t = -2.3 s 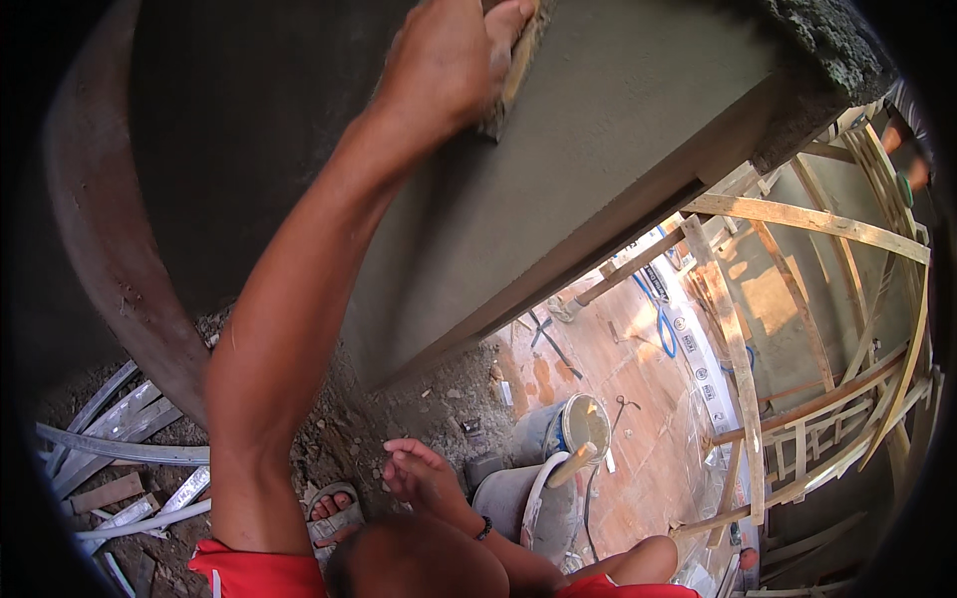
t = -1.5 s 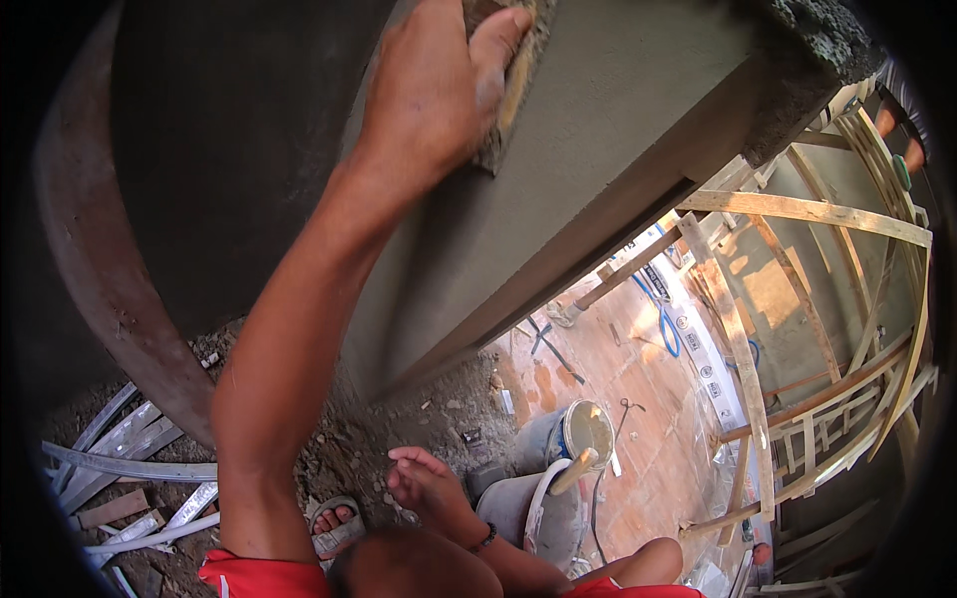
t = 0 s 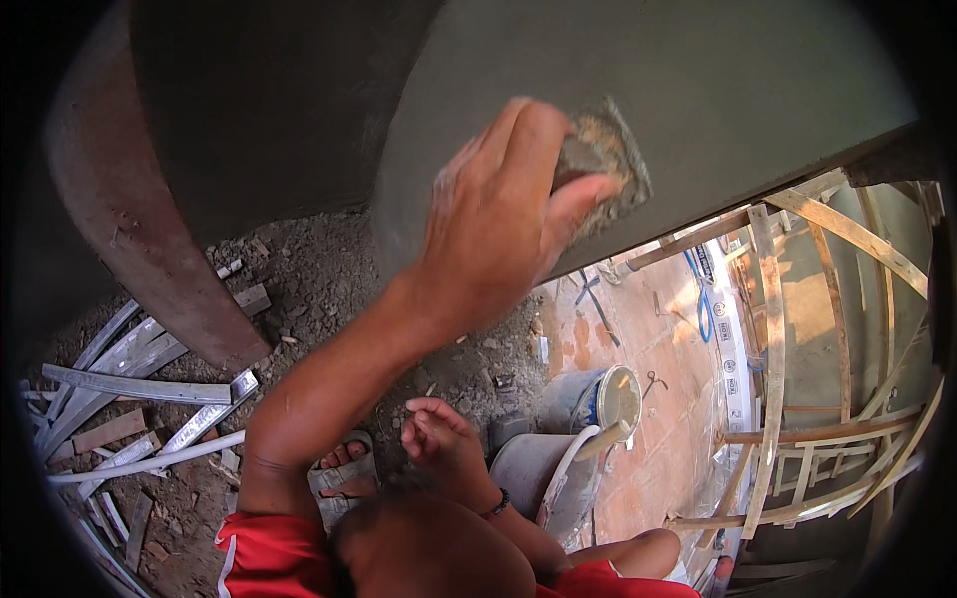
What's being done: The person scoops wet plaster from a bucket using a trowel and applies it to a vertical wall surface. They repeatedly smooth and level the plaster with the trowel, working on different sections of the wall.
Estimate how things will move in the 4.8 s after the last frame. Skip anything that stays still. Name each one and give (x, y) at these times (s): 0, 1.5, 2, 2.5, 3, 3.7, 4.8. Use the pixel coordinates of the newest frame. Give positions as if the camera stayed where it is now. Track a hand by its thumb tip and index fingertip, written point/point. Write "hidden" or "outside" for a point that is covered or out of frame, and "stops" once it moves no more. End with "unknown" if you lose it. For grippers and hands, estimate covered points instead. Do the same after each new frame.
small rectangular plastering trowel: (595, 167) (555, 194) (384, 347) (474, 452) (659, 263) (512, 304) (523, 294)
left hand: (577, 138)/(535, 96) (556, 194)/(518, 153) (370, 316)/(376, 305) (431, 407)/(430, 342) (407, 353)/(400, 314) (397, 357)/(393, 332) (366, 370)/(361, 351)
right hand: (420, 413)/(409, 405) (416, 412)/(405, 405) (414, 400)/(400, 388) (499, 446)/(470, 393) (627, 261)/(654, 251) (515, 297)/(533, 291) (502, 281)/(554, 258)

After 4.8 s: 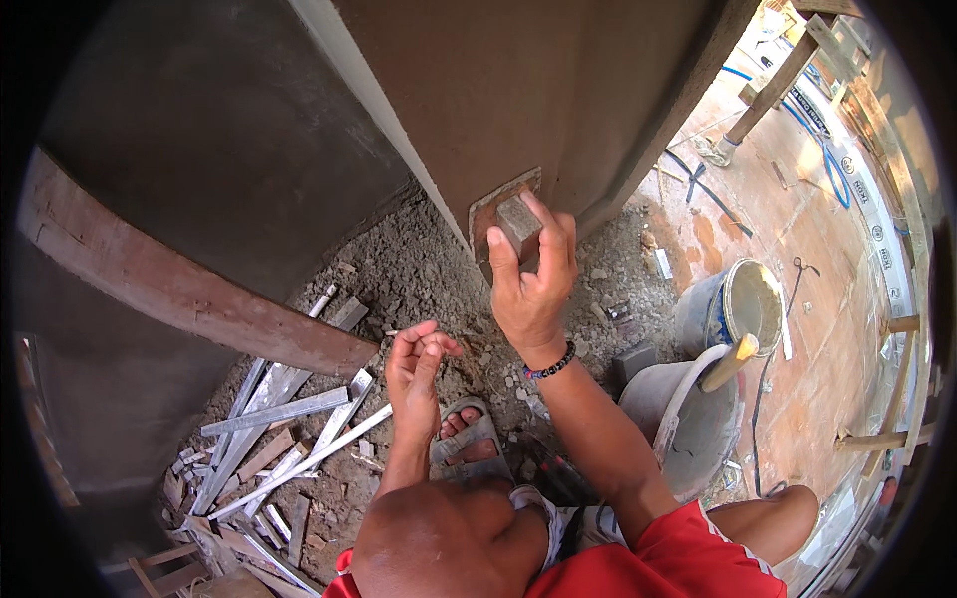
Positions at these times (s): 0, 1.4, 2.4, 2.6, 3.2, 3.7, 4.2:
small rectangular plastering trowel: (510, 223) (530, 68) (436, 364) (338, 286) (408, 215) (414, 204) (477, 193)
left hand: (434, 342)/(432, 325) (428, 336)/(422, 312) (398, 371)/(402, 312) (298, 302)/(277, 258) (384, 164)/(376, 150) (421, 192)/(400, 182) (464, 201)/(433, 183)
right hand: (488, 218)/(521, 171) (494, 104)/(541, 47) (477, 377)/(446, 366) (466, 365)/(448, 366) (470, 366)/(457, 361) (475, 364)/(464, 357) (503, 353)/(493, 346)

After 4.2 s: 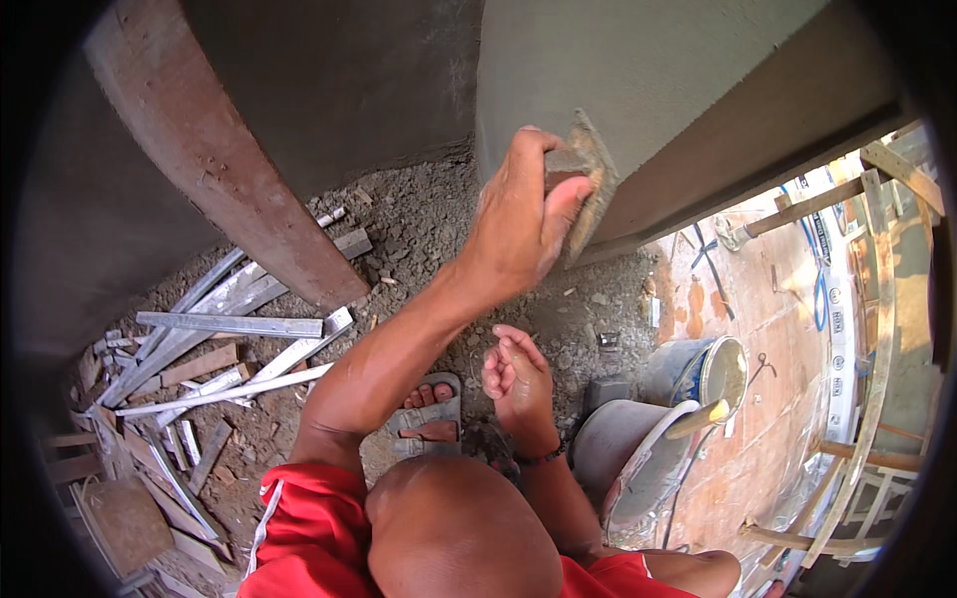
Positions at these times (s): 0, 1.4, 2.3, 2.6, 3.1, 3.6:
small rectangular plastering trowel: (583, 182) (564, 258) (553, 298) (590, 304) (591, 308) (556, 306)
left hand: (569, 184)/(543, 152) (473, 265)/(474, 246) (494, 280)/(455, 175) (549, 257)/(526, 145) (542, 238)/(539, 150) (507, 214)/(523, 187)
right hand: (506, 341)/(496, 330) (554, 253)/(580, 238) (546, 300)/(558, 295) (588, 308)/(595, 296) (595, 309)/(591, 303) (561, 304)/(559, 300)

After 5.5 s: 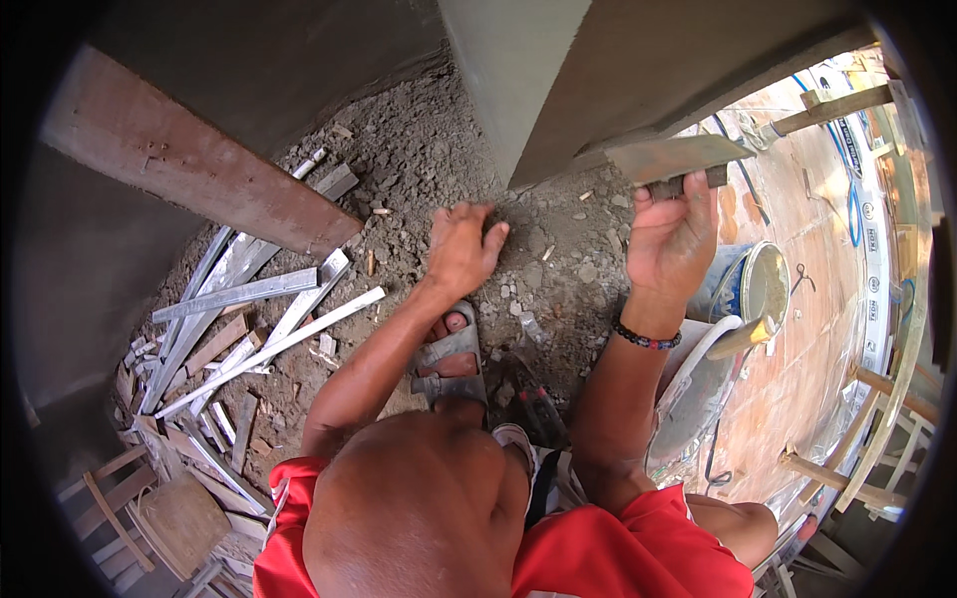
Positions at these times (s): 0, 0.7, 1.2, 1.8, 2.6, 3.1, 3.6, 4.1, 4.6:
small rectangular plastering trowel: (679, 161) (642, 212) (642, 220) (710, 241) (843, 315) (677, 431) (635, 385) (633, 387) (629, 394)
left hand: (502, 226)/(487, 206) (527, 228)/(505, 196) (529, 230)/(509, 199) (514, 262)/(502, 222) (603, 348)/(615, 306) (640, 402)/(651, 322) (649, 406)/(652, 329) stops
right hand: (697, 173)/(699, 152) (663, 219)/(665, 205) (662, 223)/(663, 210) (726, 258)/(732, 223) (834, 322)/(846, 299) (684, 419)/(679, 404) (647, 383)/(643, 369) (645, 387)/(640, 371) (642, 392)/(634, 377)

